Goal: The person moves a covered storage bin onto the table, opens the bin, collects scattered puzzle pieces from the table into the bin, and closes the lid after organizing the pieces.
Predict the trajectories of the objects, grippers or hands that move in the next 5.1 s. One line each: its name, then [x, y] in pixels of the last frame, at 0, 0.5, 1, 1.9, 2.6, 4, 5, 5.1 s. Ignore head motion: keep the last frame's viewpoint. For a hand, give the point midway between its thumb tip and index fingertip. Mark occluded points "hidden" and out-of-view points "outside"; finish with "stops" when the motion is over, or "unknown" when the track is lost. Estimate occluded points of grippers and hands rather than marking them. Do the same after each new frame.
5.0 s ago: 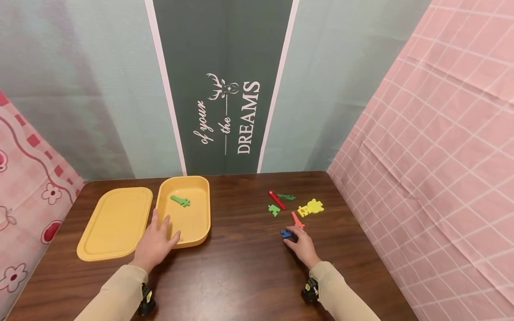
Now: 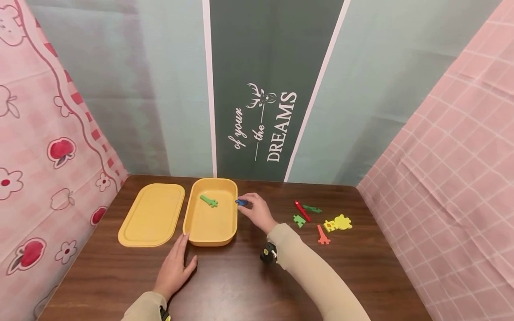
small blue puzzle piece: [241, 202] [232, 197] [227, 192] [222, 191] [221, 192] [219, 197] stops
right hand: [242, 205] [233, 200] [227, 194] [222, 193] [222, 193] [241, 188] [276, 195] [280, 195]

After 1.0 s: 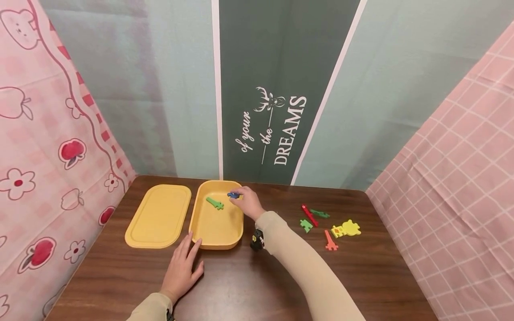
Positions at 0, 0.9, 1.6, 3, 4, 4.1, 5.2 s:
right hand: [234, 197] [229, 195] [229, 196] [248, 192] [283, 199] [287, 199] [307, 219]

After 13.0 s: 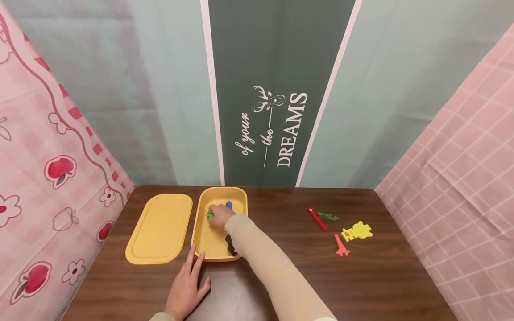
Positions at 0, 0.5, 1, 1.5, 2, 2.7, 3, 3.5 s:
right hand: [211, 219] [215, 219] [225, 210] [240, 208] [258, 210] [282, 216] [296, 220] [312, 225]

